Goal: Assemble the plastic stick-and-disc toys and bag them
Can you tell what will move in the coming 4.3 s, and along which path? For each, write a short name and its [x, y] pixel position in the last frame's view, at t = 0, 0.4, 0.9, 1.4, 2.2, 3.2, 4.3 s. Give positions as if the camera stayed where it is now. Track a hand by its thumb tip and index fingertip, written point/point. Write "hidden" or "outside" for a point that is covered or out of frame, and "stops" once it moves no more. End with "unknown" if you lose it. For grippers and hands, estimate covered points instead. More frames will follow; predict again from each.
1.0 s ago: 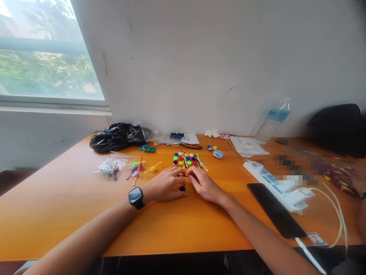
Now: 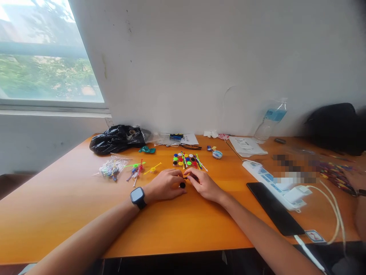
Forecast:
black plastic stick: [185, 178] [187, 180] hidden hidden hidden hidden [181, 187]
left hand: [186, 189]/[185, 186] [187, 189]/[187, 189] [187, 192]/[188, 190] [188, 197]/[188, 193] [186, 189]/[185, 189] [182, 191]/[180, 193] [180, 169]/[179, 175]
right hand: [188, 176]/[184, 176] [188, 177]/[184, 177] [187, 178]/[183, 176] [185, 184]/[183, 178] [183, 183]/[183, 179] [184, 183]/[184, 182] [189, 170]/[191, 178]

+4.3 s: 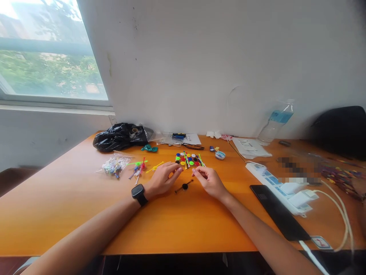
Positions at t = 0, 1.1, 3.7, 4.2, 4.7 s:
black plastic disc: [185, 186] [186, 185] hidden [150, 160] [150, 160]
black plastic stick: [184, 186] [184, 188] hidden [150, 160] [150, 160]
left hand: [183, 169]/[182, 175] [191, 195]/[195, 184] [155, 164]/[155, 157] [175, 171]/[176, 158] [171, 168]/[168, 159]
right hand: [192, 170]/[193, 178] [198, 164]/[203, 177] [188, 191]/[193, 197] [187, 186]/[185, 181] [186, 184]/[182, 173]

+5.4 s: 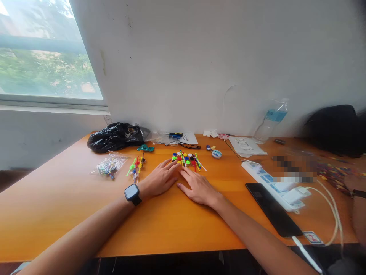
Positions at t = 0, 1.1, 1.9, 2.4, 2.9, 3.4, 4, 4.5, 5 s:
yellow plastic stick: hidden hidden hidden [179, 172] [181, 181] [184, 191] hidden hidden [193, 175]
clear plastic zip bag: hidden hidden hidden hidden hidden hidden hidden [155, 138] [157, 125]
left hand: [178, 177]/[184, 166] [178, 177]/[186, 171] [178, 179]/[186, 171] [178, 178]/[183, 173] [178, 178]/[186, 176] [182, 192]/[185, 195] [153, 149]/[153, 147] [149, 141]/[151, 140] [156, 133]/[153, 132]
right hand: [179, 184]/[178, 173] [182, 183]/[182, 174] [182, 183]/[181, 174] [182, 184]/[180, 177] [182, 186]/[180, 179] [187, 180]/[182, 182] [180, 190]/[174, 181] [191, 179]/[184, 184] [188, 174]/[188, 156]

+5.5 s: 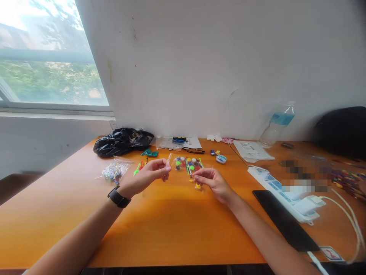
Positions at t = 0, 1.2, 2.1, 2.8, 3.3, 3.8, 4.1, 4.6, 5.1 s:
black plastic disc: [147, 165] [147, 165] [147, 165] [147, 165] hidden hidden hidden hidden [169, 153]
black plastic stick: [146, 164] [146, 164] [146, 164] [146, 164] hidden hidden hidden hidden [168, 154]
clear plastic zip bag: [182, 173] [206, 200] [185, 185] [180, 195] [172, 163] [145, 145] [126, 140] [139, 143] [149, 152]
bunch of red and yellow stick-and-disc toys: [142, 164] [142, 164] [142, 164] [142, 164] [142, 164] [142, 164] [142, 164] [152, 174] [168, 147]
left hand: [174, 172]/[170, 172] [183, 182]/[179, 188] [172, 166]/[185, 168] [182, 191]/[191, 184] [173, 177]/[172, 145] [146, 153]/[135, 133] [134, 146]/[120, 135] [146, 153]/[136, 141] [153, 161]/[146, 145]

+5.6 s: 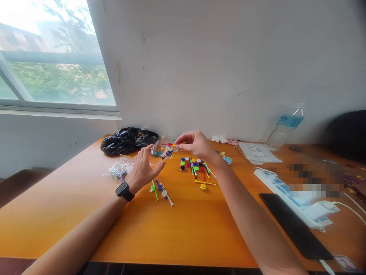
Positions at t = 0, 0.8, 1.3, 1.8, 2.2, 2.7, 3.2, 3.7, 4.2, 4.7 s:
black plastic disc: [169, 154] [171, 156] [169, 157] [162, 163] hidden hidden hidden hidden hidden hidden
black plastic stick: [168, 154] [170, 157] [169, 158] [161, 163] hidden hidden hidden hidden hidden hidden
clear plastic zip bag: [158, 151] [161, 153] [161, 153] [159, 156] [157, 159] [152, 149] [154, 152] [161, 159] [167, 170] [165, 168]
bunch of red and yellow stick-and-disc toys: [171, 146] [169, 148] [169, 150] [161, 160] [158, 164] [153, 156] [153, 158] [158, 164] [165, 175] [163, 174]
bunch of green, blue and white stick-and-disc toys: [161, 191] [161, 191] [161, 191] [161, 191] [161, 191] [161, 191] [157, 187] [184, 157] [176, 167] [170, 164]
left hand: [163, 162]/[155, 145] [165, 167]/[160, 146] [165, 166]/[160, 146] [164, 166]/[160, 146] [163, 165]/[158, 146] [156, 156]/[148, 144] [157, 158]/[151, 145] [162, 166]/[162, 149] [173, 177]/[175, 157] [173, 173]/[174, 158]
right hand: [177, 146]/[176, 146] [176, 143]/[175, 144] [173, 145]/[172, 147] [169, 154]/[165, 157] [165, 156]/[163, 161] [153, 178]/[162, 174] [156, 191]/[158, 191] [183, 158]/[179, 157] [181, 171]/[183, 172] [173, 161]/[173, 158]

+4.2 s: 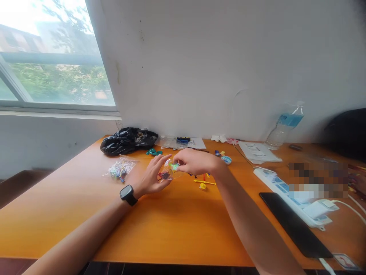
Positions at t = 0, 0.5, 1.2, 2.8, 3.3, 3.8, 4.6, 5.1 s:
black plastic disc: hidden hidden hidden [167, 177] [174, 180] [187, 198] [187, 199] [186, 201]
black plastic stick: hidden hidden hidden [167, 179] [174, 180] [186, 196] [187, 200] [186, 203]
clear plastic zip bag: [166, 170] [164, 168] [162, 159] [162, 169] [167, 175] [177, 191] [180, 193] [178, 196]
bunch of red and yellow stick-and-disc toys: [164, 175] [162, 174] hidden [160, 178] [167, 182] [177, 200] [181, 203] [180, 205]
bunch of green, blue and white stick-and-disc toys: [174, 167] [168, 164] [164, 156] [160, 175] [164, 180] [174, 197] [175, 199] [174, 202]
left hand: [172, 177]/[174, 157] [172, 173]/[173, 158] [173, 167]/[163, 148] unknown
right hand: [180, 170]/[182, 171] [172, 160]/[171, 157] [170, 154]/[166, 154] [172, 155]/[170, 150] [176, 158]/[176, 159] [190, 167]/[189, 167] [190, 169]/[187, 170] [185, 172]/[187, 172]

